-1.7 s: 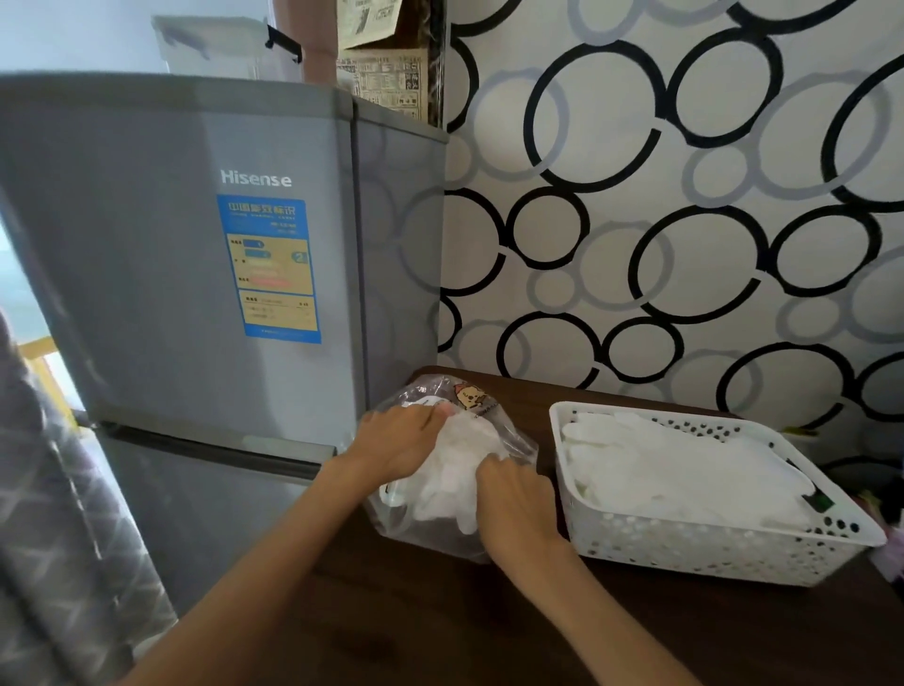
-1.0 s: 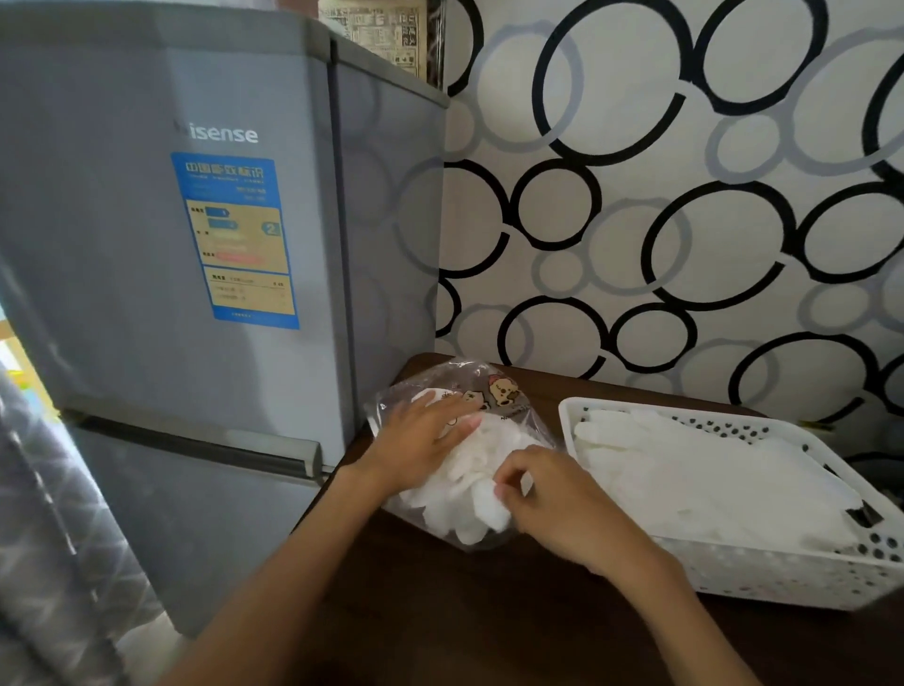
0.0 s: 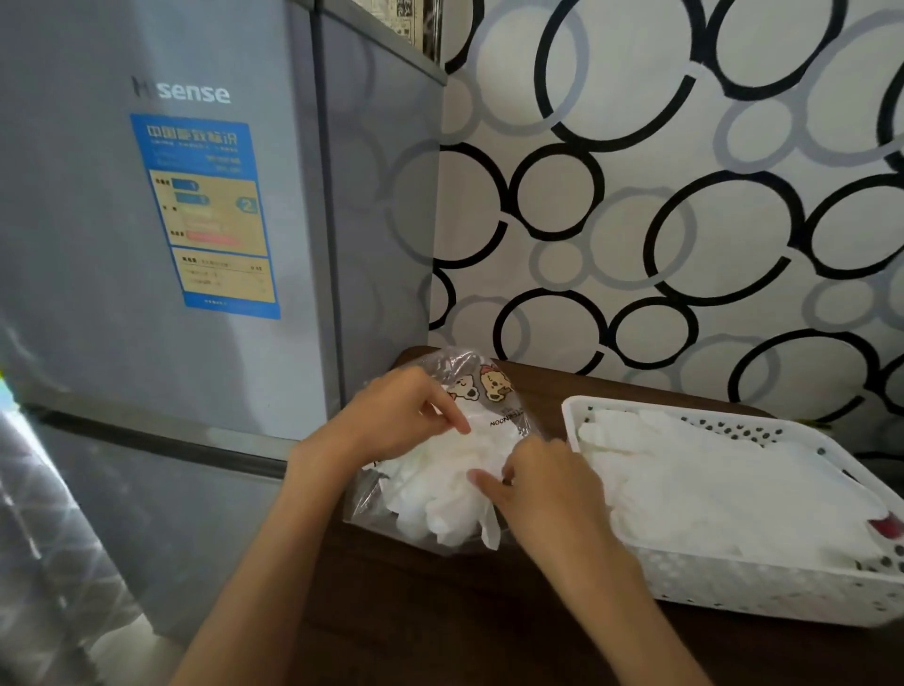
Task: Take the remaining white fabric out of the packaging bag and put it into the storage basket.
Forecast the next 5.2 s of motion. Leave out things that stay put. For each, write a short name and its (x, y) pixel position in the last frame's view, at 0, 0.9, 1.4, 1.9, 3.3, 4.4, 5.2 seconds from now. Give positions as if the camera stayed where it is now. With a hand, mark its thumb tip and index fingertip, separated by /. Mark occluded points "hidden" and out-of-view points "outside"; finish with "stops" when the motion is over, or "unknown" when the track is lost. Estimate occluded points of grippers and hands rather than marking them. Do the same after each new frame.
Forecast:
clear plastic packaging bag: (441, 455) (469, 455) (451, 444) (444, 428) stops
white fabric glove: (477, 481) (507, 436) (454, 417) (455, 389) (691, 405) (688, 478) (715, 484)
left hand: (455, 420)/(475, 431) (507, 445)/(510, 392) (436, 368)/(450, 375) (435, 312)/(455, 324) (663, 315)/(637, 363) (665, 401)/(645, 402) (670, 508)/(660, 422)
right hand: (470, 462)/(499, 470) (508, 389)/(500, 384) (493, 470)/(481, 418) (476, 401)/(474, 380) (756, 359)/(731, 378) (801, 436)/(792, 442) (778, 467)/(783, 418)

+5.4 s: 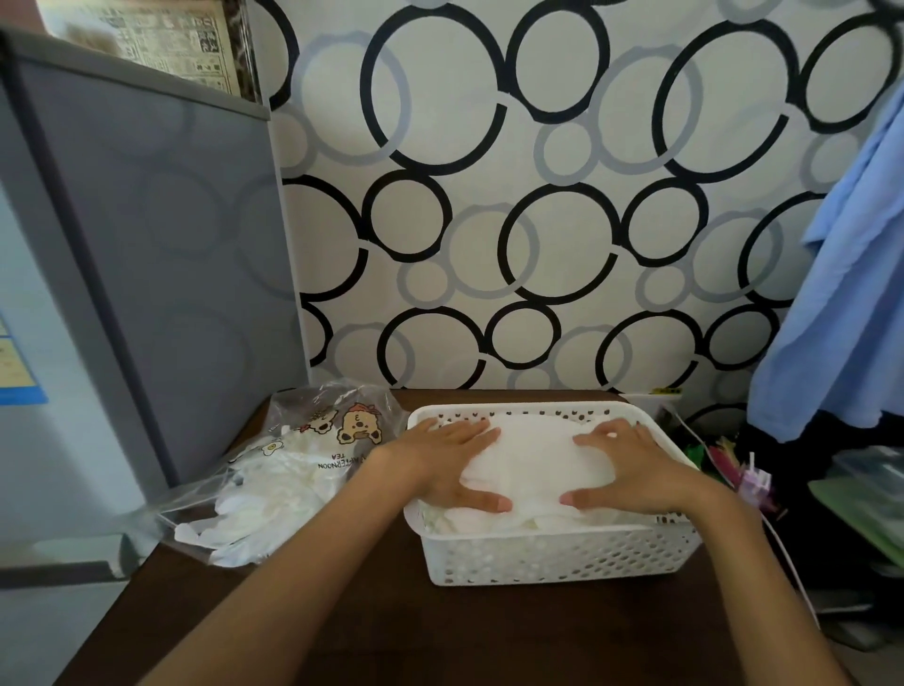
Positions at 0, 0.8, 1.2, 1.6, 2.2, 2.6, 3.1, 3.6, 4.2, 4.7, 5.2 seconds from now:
clear plastic packaging bag: (280, 474) (264, 484) (270, 494) (264, 489) (294, 475) (279, 493) (248, 539) (251, 522) (257, 524) (264, 510) (264, 510)
white fabric glove: hidden hidden hidden hidden (292, 461) (306, 468) (299, 528) (294, 529) (325, 426) (387, 478) (462, 470)
left hand: (504, 500)/(499, 421) (244, 469)/(252, 483) (264, 463)/(264, 480) (257, 441)/(292, 444) (289, 485)/(290, 447) (297, 486)/(306, 444) (274, 503)/(265, 476) (307, 559)/(343, 467) (334, 528)/(350, 464) (386, 451)/(393, 427) (500, 435)/(469, 427)
right hand: (562, 495)/(569, 433) (299, 508)/(303, 494) (348, 486)/(342, 482) (336, 475)/(335, 470) (325, 408)/(317, 415) (337, 398)/(318, 405) (308, 519)/(311, 490) (307, 531)/(315, 511) (375, 341)/(361, 355) (401, 423)/(393, 431) (496, 396)/(493, 406)

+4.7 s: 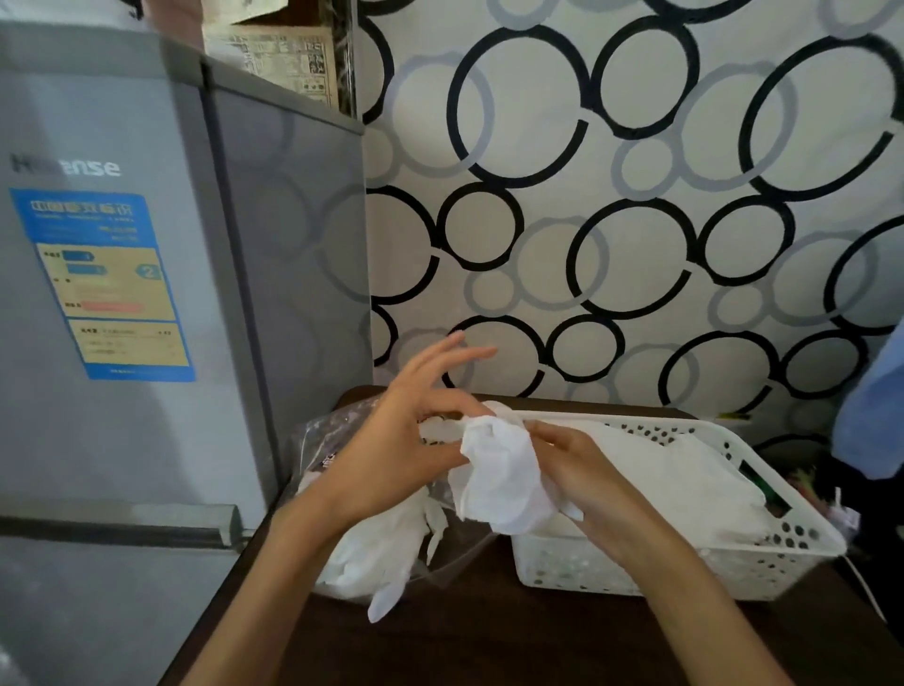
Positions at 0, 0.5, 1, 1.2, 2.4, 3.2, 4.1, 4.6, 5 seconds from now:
white fabric glove: (501, 474) (581, 471) (622, 457) (624, 451) (623, 473) stops
left hand: (502, 448)/(512, 426) (609, 442)/(573, 432) (590, 383)/(588, 392) (585, 362)/(573, 396) (565, 397)/(556, 419) (558, 452)/(536, 454) (415, 505)/(417, 436) (373, 471)/(379, 475) (393, 547)/(421, 489)
right hand: (501, 424)/(490, 431) (606, 404)/(600, 413) (659, 383)/(626, 388) (647, 415)/(641, 406) (695, 411)/(685, 430) (709, 465)/(695, 427) (657, 453)/(645, 413) (439, 537)/(437, 521) (425, 504)/(420, 513)

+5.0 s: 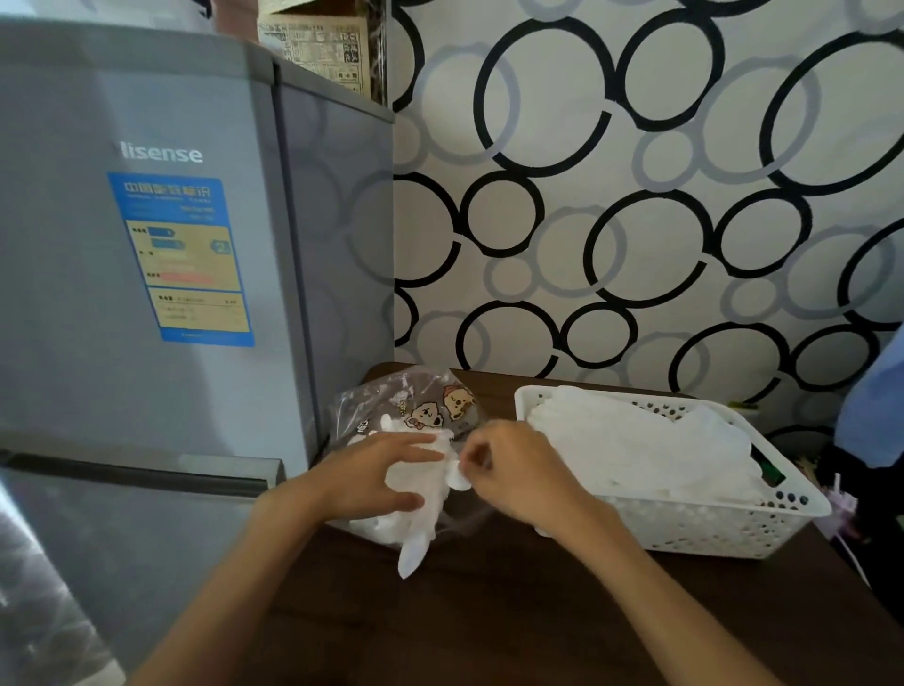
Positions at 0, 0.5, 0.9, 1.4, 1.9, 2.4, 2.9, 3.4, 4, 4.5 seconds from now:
clear plastic packaging bag: (410, 455) (419, 439) (410, 445) stops
white fabric glove: (438, 474) (486, 418) (482, 435) (585, 412) (621, 416) (706, 395) (630, 349) (645, 436) stops
left hand: (426, 496)/(450, 449) (454, 474)/(445, 415) (488, 388)/(495, 382) (524, 364)/(524, 353) (557, 390)/(553, 347) (645, 362)/(635, 376) (531, 264)/(531, 286) (627, 384)/(597, 373) (607, 471)/(599, 389) (594, 434)/(586, 405)
right hand: (456, 458)/(452, 466) (531, 343)/(521, 346) (471, 362)/(479, 333) (613, 377)/(603, 366) (655, 357)/(640, 355) (703, 318)/(692, 311) (634, 301)/(624, 334) (699, 401)/(696, 403) (659, 456)/(658, 412) (687, 458)/(696, 415)

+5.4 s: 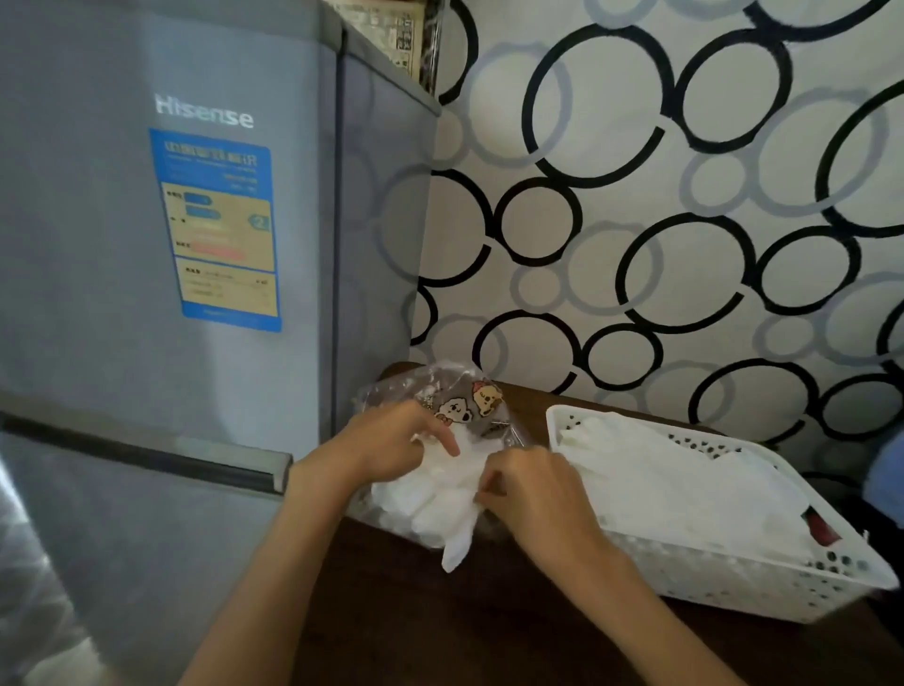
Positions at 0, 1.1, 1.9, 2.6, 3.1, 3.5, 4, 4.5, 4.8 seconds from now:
white fabric glove: (459, 478) (507, 423) (479, 423) (657, 450) (678, 398) (662, 430) (664, 477) (664, 478) (670, 482)
left hand: (417, 442)/(463, 458) (466, 472)/(470, 427) (463, 360)/(470, 378) (653, 423)/(630, 357) (601, 326)/(608, 354) (628, 356)/(621, 365) (635, 397)/(621, 383) (641, 506)/(628, 420) (652, 496)/(625, 426)
right hand: (474, 474)/(470, 471) (545, 359)/(531, 357) (508, 449)/(504, 441) (684, 355)/(670, 369) (773, 331)/(748, 363) (749, 391)/(732, 406) (759, 437)/(760, 439) (691, 514)/(701, 454) (706, 511)/(705, 452)

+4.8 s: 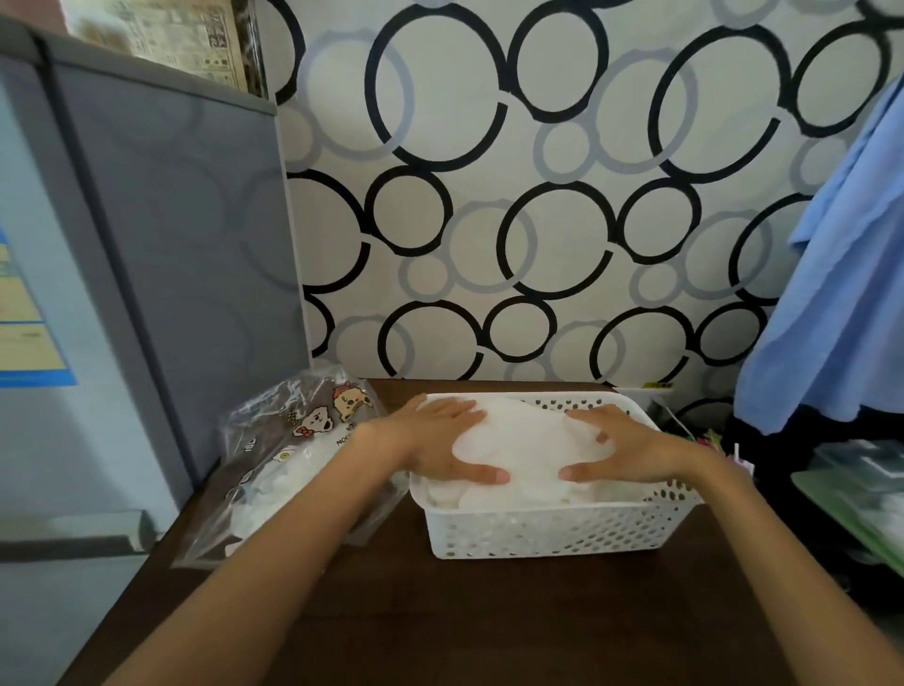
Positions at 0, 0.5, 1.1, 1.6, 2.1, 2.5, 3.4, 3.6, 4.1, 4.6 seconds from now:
white fabric glove: (525, 450) (547, 449) (547, 449) (547, 449) hidden hidden hidden hidden hidden hidden
white fabric glove: hidden hidden (299, 485) (302, 450) (300, 458) (296, 431) (461, 418) (497, 408) (474, 354) (522, 449)
left hand: (504, 468)/(487, 404) (294, 477)/(299, 459) (300, 439)/(317, 441) (293, 424)/(279, 462) (317, 430)/(320, 422) (285, 385)/(281, 401) (423, 351)/(417, 376) (448, 360)/(443, 386) (385, 298)/(411, 322) (477, 387)/(459, 393)
right hand: (559, 469)/(564, 411) (376, 474)/(356, 456) (318, 490)/(325, 484) (338, 392)/(335, 392) (328, 395)/(318, 405) (357, 405)/(349, 405) (492, 427)/(487, 360) (574, 331)/(552, 334) (560, 282)/(540, 304) (589, 394)/(596, 405)

